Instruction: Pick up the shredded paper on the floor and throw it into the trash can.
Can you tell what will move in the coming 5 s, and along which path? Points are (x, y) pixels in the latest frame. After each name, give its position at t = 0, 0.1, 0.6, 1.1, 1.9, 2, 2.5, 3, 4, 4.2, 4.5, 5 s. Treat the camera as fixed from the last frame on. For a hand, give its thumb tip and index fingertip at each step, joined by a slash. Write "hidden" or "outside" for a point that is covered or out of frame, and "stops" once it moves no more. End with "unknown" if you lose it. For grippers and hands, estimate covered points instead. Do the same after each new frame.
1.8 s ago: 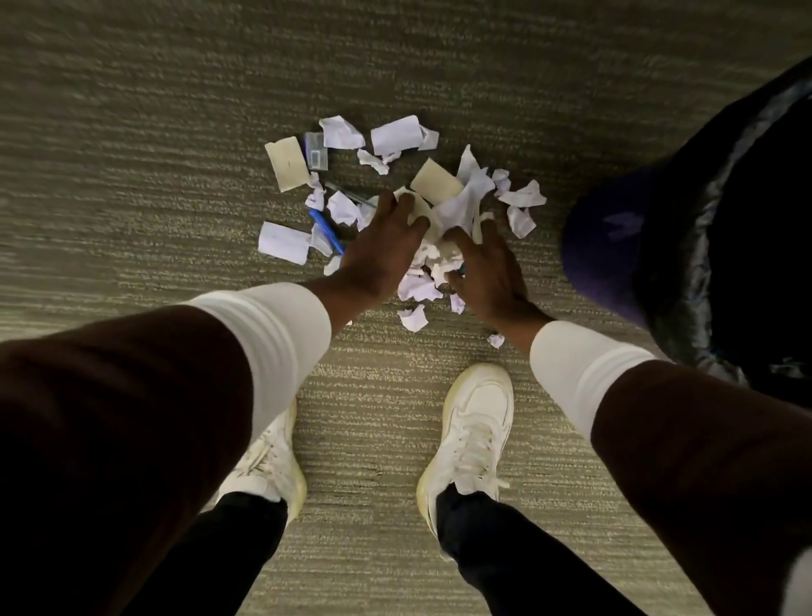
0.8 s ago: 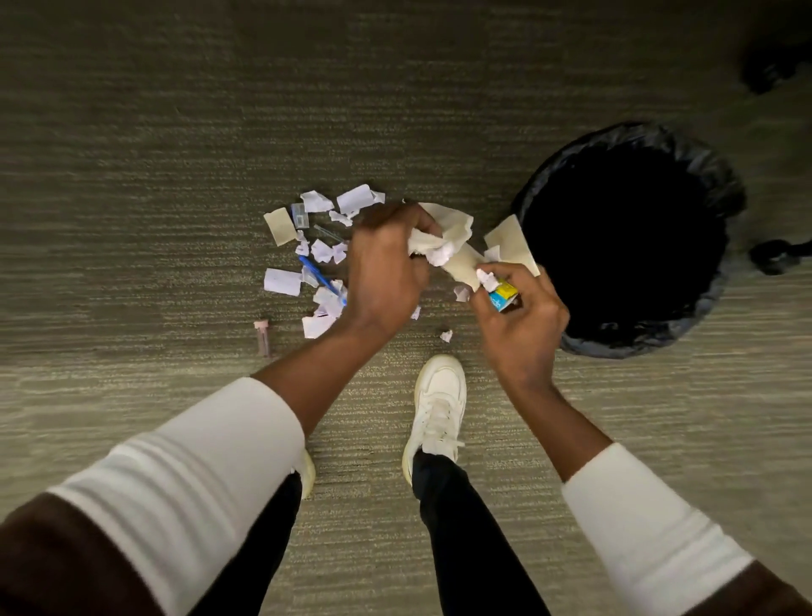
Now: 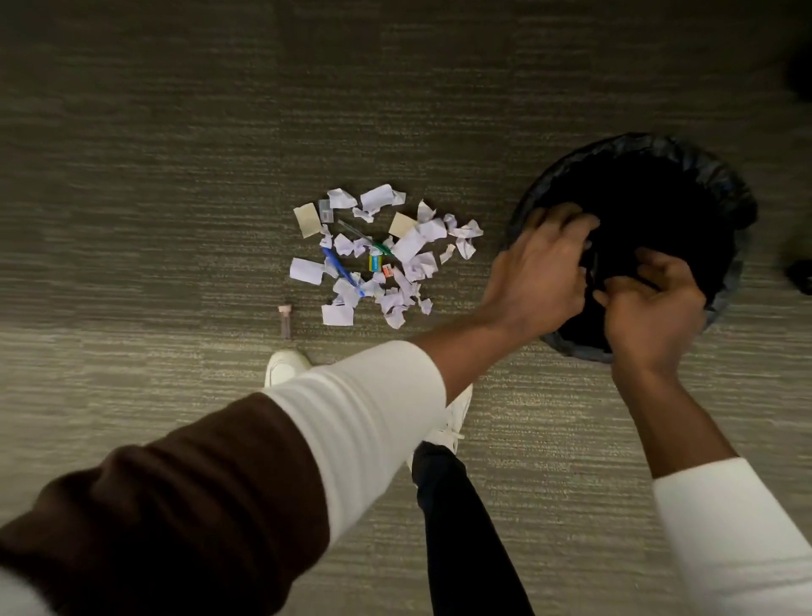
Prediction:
blue pen: (341, 269) (341, 269) (341, 269) (341, 269) (348, 284) (352, 289) (381, 273) stops
paper scraps with colorful sleeve: (376, 263) (376, 263) (376, 263) (379, 263) (381, 287) (382, 286) (376, 287) (486, 249) hidden hidden hidden hidden
white paper slip with scraps: (409, 245) (409, 245) (409, 245) (400, 257) (422, 290) (428, 294) (436, 317) (564, 307) (571, 254) (571, 254) hidden hidden
left hand: (568, 274)/(588, 223) (535, 269)/(540, 229) (395, 324)/(375, 272) (386, 313)/(383, 265) (372, 311)/(382, 301) (371, 312)/(381, 306) (369, 310)/(381, 302) (488, 272)/(495, 260) (473, 287)/(482, 265) (384, 310)/(378, 287) (339, 329)/(312, 286) (337, 316)/(337, 273)
right hand: (616, 276)/(633, 253) (604, 272)/(617, 248) (394, 324)/(406, 259) (408, 294)/(394, 233) (428, 301)/(427, 288) (428, 305)/(430, 291) (422, 329)/(433, 311) (533, 302)/(554, 297) (510, 301)/(511, 287) (408, 342)/(433, 307) (393, 349)/(427, 293) (401, 321)/(395, 283)

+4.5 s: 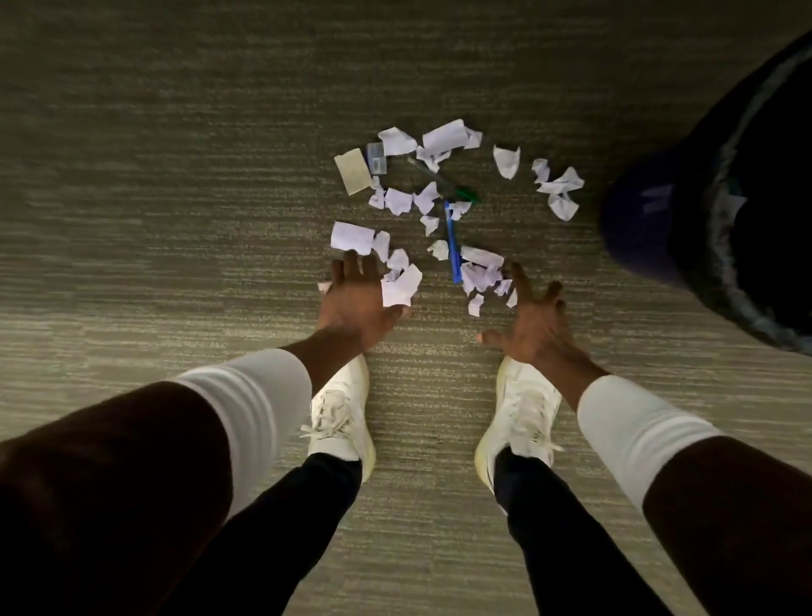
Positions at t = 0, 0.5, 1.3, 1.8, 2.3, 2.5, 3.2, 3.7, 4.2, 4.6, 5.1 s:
bunch of torn white paper: (400, 282) (405, 277) (429, 313) (619, 264) outside outside hidden hidden hidden hidden hidden
bunch of torn white paper: (482, 269) (481, 268) (491, 284) (720, 307) outside outside hidden hidden hidden hidden hidden
small white paper scraps: hidden hidden hidden (456, 313) (456, 313) (456, 313) (456, 313) (464, 305) (469, 307) (475, 310) (733, 232)
small white paper scraps: hidden hidden hidden hidden (513, 288) (513, 288) (513, 288) (514, 288) (498, 283) (542, 301) (778, 266)
left hand: (403, 312)/(366, 256) (393, 296)/(394, 240) (401, 315)/(423, 292) (604, 276)/(608, 250) outside outside/(804, 214) (460, 330)/(427, 296) (476, 309)/(437, 284) (442, 313)/(446, 301) (471, 312)/(467, 301) (723, 236)/(705, 224)
right hand: (473, 337)/(516, 264) (475, 301)/(469, 252) (494, 290)/(490, 288) (691, 309)/(700, 312) outside outside (509, 310)/(543, 303) (492, 286)/(549, 277) (493, 285)/(498, 284) (537, 311)/(545, 297) (771, 275)/(805, 259)

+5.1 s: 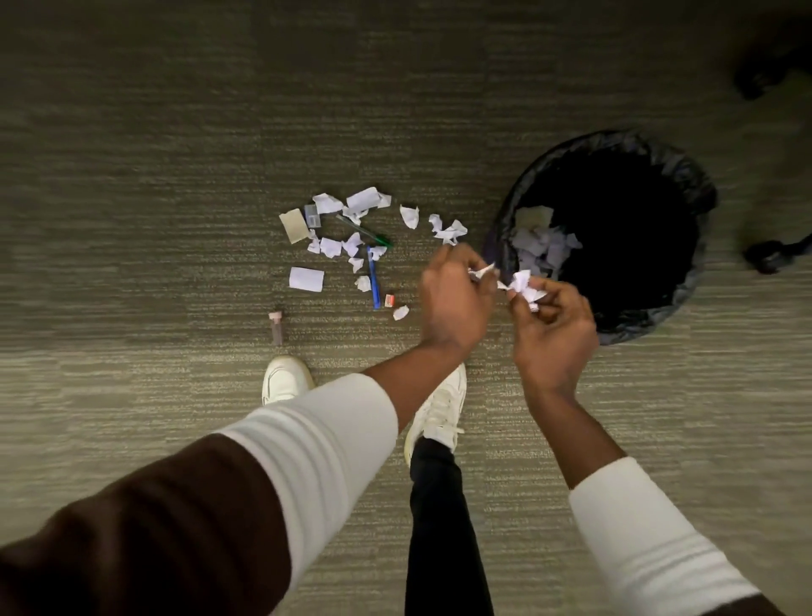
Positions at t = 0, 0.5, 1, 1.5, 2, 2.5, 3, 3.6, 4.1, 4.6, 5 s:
small white paper scraps: (525, 288) (541, 275) hidden hidden hidden hidden hidden hidden hidden hidden hidden
white paper slip with scraps: (306, 278) (306, 278) (306, 278) (311, 274) (315, 269) (314, 277) (319, 290) (402, 285) (558, 242) (540, 232) hidden
crumpled white paper bunch: (449, 230) (449, 230) (449, 230) (438, 226) (440, 248) (441, 268) (441, 271) (435, 326) (574, 281) hidden hidden
left hand: (488, 273)/(478, 267) (500, 259)/(496, 241) (363, 295)/(350, 279) (316, 313)/(331, 248) (312, 291)/(326, 263) (300, 291)/(311, 269) (299, 293)/(312, 278) (392, 293)/(392, 291) (559, 249)/(533, 243) (436, 285)/(424, 297) (337, 309)/(322, 278)
right hand: (516, 293)/(532, 284) (560, 282)/(564, 271) (413, 299)/(416, 270) (418, 262)/(414, 211) (436, 252)/(436, 228) (449, 266)/(445, 260) (444, 270)/(440, 265) (423, 323)/(425, 318) (566, 264)/(574, 266) (530, 263)/(528, 255) (406, 281)/(403, 258)

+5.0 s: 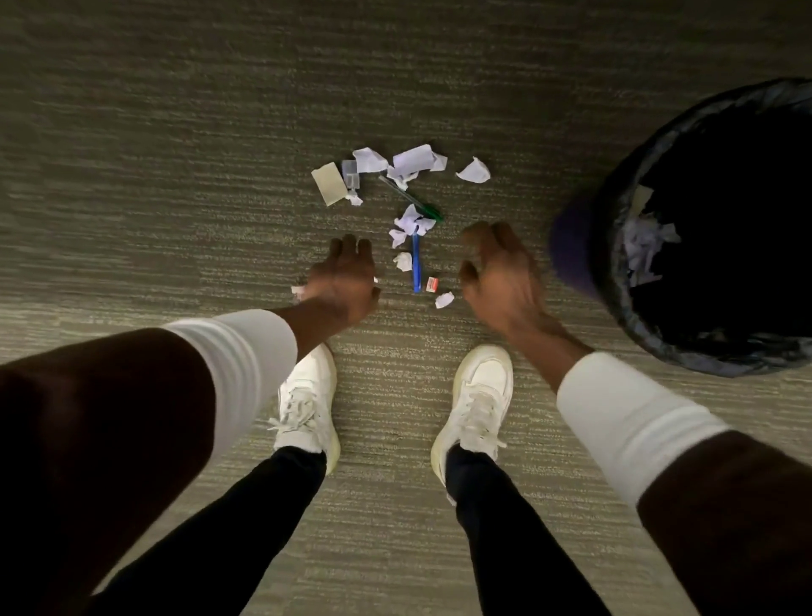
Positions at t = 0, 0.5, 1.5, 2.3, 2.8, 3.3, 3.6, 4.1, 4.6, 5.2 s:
crumpled white paper bunch: (409, 226) (408, 225) (391, 266) (508, 236) (706, 253) (688, 243) hidden hidden hidden hidden
curled white paper slip: (414, 159) (414, 159) (448, 193) (555, 247) hidden hidden hidden hidden hidden hidden
small white paper scraps: hidden hidden hidden (390, 275) (390, 275) (390, 275) (390, 275) (422, 289) (450, 302) hidden
crumpled white paper scraps: hidden hidden (431, 238) (431, 238) (431, 238) (431, 238) (431, 238) (427, 238) (469, 214) (468, 187)
left hand: (374, 291)/(359, 251) (398, 282)/(403, 218) (374, 265)/(386, 250) (499, 252)/(497, 236) (710, 256)/(689, 209) (486, 268)/(482, 272) (392, 282)/(373, 274) (387, 273)/(382, 253) (430, 296)/(447, 281) (432, 305)/(439, 298)
right hand: (470, 266)/(467, 237) (452, 209)/(460, 158) (462, 196)/(464, 192) (560, 273)/(563, 260) (749, 283)/(769, 260) (581, 277)/(569, 269) (468, 267)/(462, 255) (421, 241)/(423, 227) (470, 218)/(468, 197) (476, 188)/(481, 175)

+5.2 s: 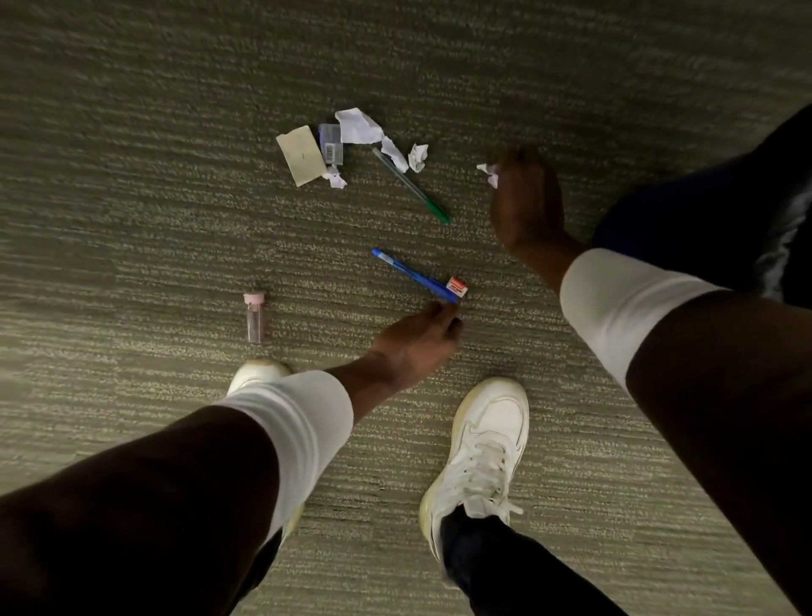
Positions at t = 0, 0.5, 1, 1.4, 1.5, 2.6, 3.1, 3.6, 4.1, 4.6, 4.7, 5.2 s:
crumpled white paper scraps: (488, 174) (514, 292) outside hidden hidden hidden hidden hidden hidden hidden hidden hidden
beige paper with small clear case: (302, 155) (302, 155) (302, 155) (302, 155) (302, 155) (304, 142) (340, 160) hidden hidden hidden hidden hidden
crumpled white paper bunch: (369, 133) (369, 133) (369, 133) (369, 133) (369, 133) (361, 129) (389, 153) (457, 192) (488, 325) outside outside outside
left hand: (432, 328)/(442, 317) (441, 365)/(454, 344) outside/(803, 335) outside outside (352, 192)/(328, 119) (327, 182)/(346, 153) (335, 242)/(352, 227) (397, 331)/(404, 295) outside outside outside
right hand: (501, 176)/(508, 158) (518, 308)/(521, 289) outside outside outside (407, 167)/(359, 111) (395, 163)/(400, 134) (454, 183)/(475, 195) (486, 321)/(495, 336) (804, 418)/(806, 410) outside outside

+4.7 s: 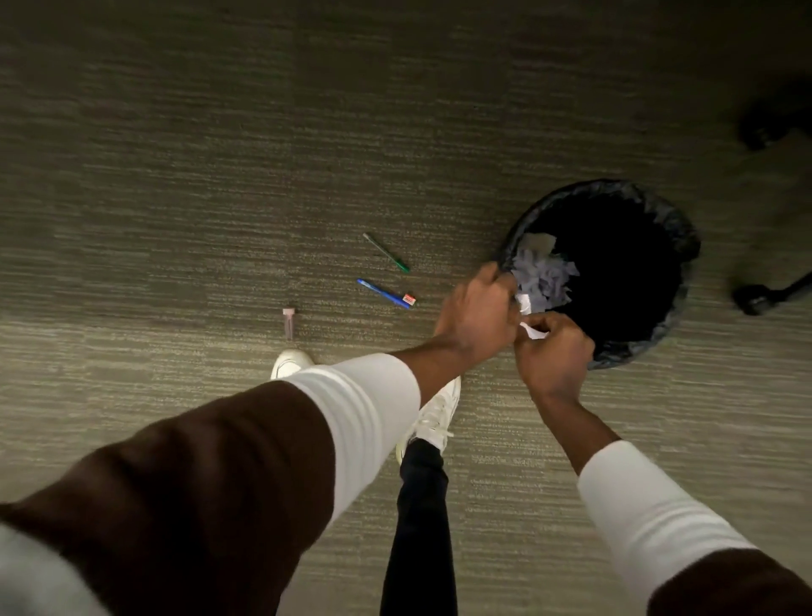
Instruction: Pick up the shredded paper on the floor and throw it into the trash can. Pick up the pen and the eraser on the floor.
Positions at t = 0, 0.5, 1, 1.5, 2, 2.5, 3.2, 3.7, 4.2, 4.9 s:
small orange and white eraser: (409, 298) (409, 298) (409, 298) (409, 298) (412, 301) (431, 323) (573, 306) (551, 270) (551, 270) hidden
crumpled white paper bunch: (529, 319) (577, 304) (545, 277) hidden hidden hidden hidden hidden hidden hidden
left hand: (510, 304)/(508, 291) (588, 312)/(570, 284) (476, 325)/(480, 326) (362, 301)/(360, 298) (360, 304)/(355, 304) (370, 310)/(365, 315) (461, 334)/(444, 336) (430, 354)/(413, 350) (356, 346)/(344, 345) (301, 330)/(278, 325)
right hand: (519, 324)/(524, 321) (582, 316)/(585, 316) (513, 343)/(503, 336) (412, 322)/(408, 298) (412, 302)/(407, 292) (416, 327)/(426, 317) (576, 321)/(590, 306) (531, 328)/(530, 319) (415, 329)/(425, 334) (392, 304)/(402, 287)

